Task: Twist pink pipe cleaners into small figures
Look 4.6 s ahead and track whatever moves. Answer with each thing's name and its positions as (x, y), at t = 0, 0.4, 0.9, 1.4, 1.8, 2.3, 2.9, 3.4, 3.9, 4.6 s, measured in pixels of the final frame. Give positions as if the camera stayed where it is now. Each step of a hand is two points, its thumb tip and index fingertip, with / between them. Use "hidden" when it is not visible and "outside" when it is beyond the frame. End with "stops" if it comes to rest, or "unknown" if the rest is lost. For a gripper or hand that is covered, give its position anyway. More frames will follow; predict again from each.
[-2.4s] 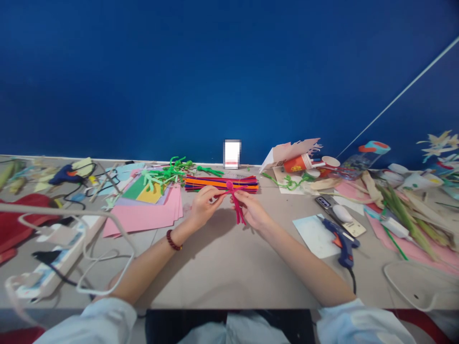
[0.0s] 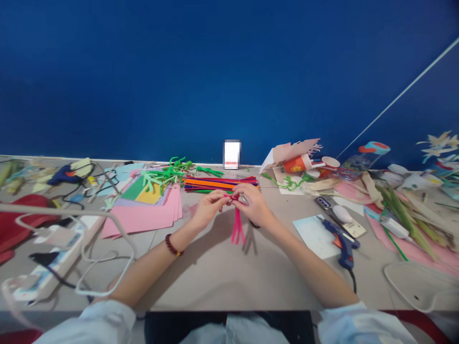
left hand: (230, 198)/(231, 199) (231, 199)/(230, 197) (231, 200)/(229, 199) (230, 200)/(228, 199) (230, 201)/(229, 201) (227, 203)/(231, 199) (225, 203)/(230, 202) (228, 200)/(229, 203) (224, 207)/(230, 205) (228, 202)/(225, 207)

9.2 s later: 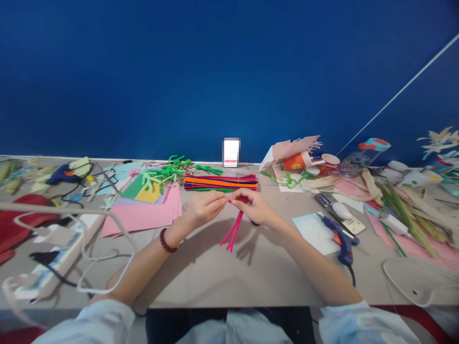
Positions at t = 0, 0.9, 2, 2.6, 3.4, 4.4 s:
pink pipe cleaner figure: (240, 216) (226, 203) (242, 216) stops

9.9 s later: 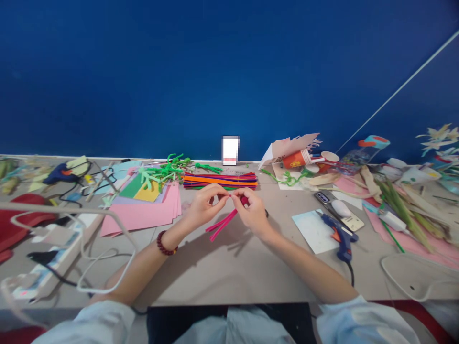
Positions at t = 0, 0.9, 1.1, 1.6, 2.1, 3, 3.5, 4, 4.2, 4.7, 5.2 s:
pink pipe cleaner figure: (235, 211) (235, 210) (235, 210) (235, 210) (233, 211) (237, 210) (230, 209) (228, 204) (228, 195) (223, 191) (222, 194)
left hand: (227, 198)/(229, 198) (226, 197)/(227, 198) (225, 198)/(229, 197) (225, 199)/(231, 198) (228, 198)/(228, 201) (227, 198)/(227, 196) (229, 195)/(232, 202) (211, 180)/(221, 191) (203, 175)/(215, 184) (228, 197)/(228, 195) (233, 201)/(232, 205)
right hand: (235, 197)/(233, 199) (233, 196)/(231, 198) (233, 196)/(231, 198) (234, 196)/(232, 199) (234, 198)/(229, 201) (234, 195)/(233, 198) (232, 195)/(232, 194) (237, 195)/(233, 183) (238, 193)/(236, 185) (233, 197)/(230, 195) (235, 197)/(234, 202)

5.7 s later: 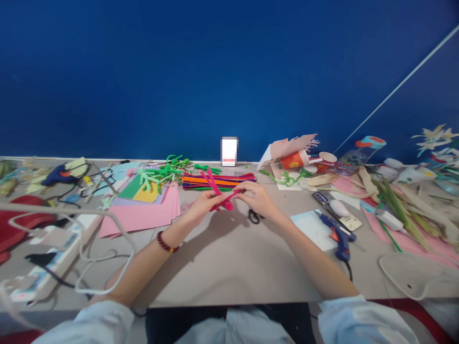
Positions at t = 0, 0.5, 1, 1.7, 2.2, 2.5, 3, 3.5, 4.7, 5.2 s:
pink pipe cleaner figure: (219, 194) (222, 195) (222, 195) (225, 196) (225, 202) (217, 204) (216, 205) (216, 201) stops
right hand: (235, 194)/(232, 193) (235, 194)/(233, 193) (238, 191)/(237, 195) (240, 185)/(237, 184) (237, 190)/(236, 189) (234, 195)/(230, 195) (235, 199)/(236, 204) (236, 194)/(234, 197) stops

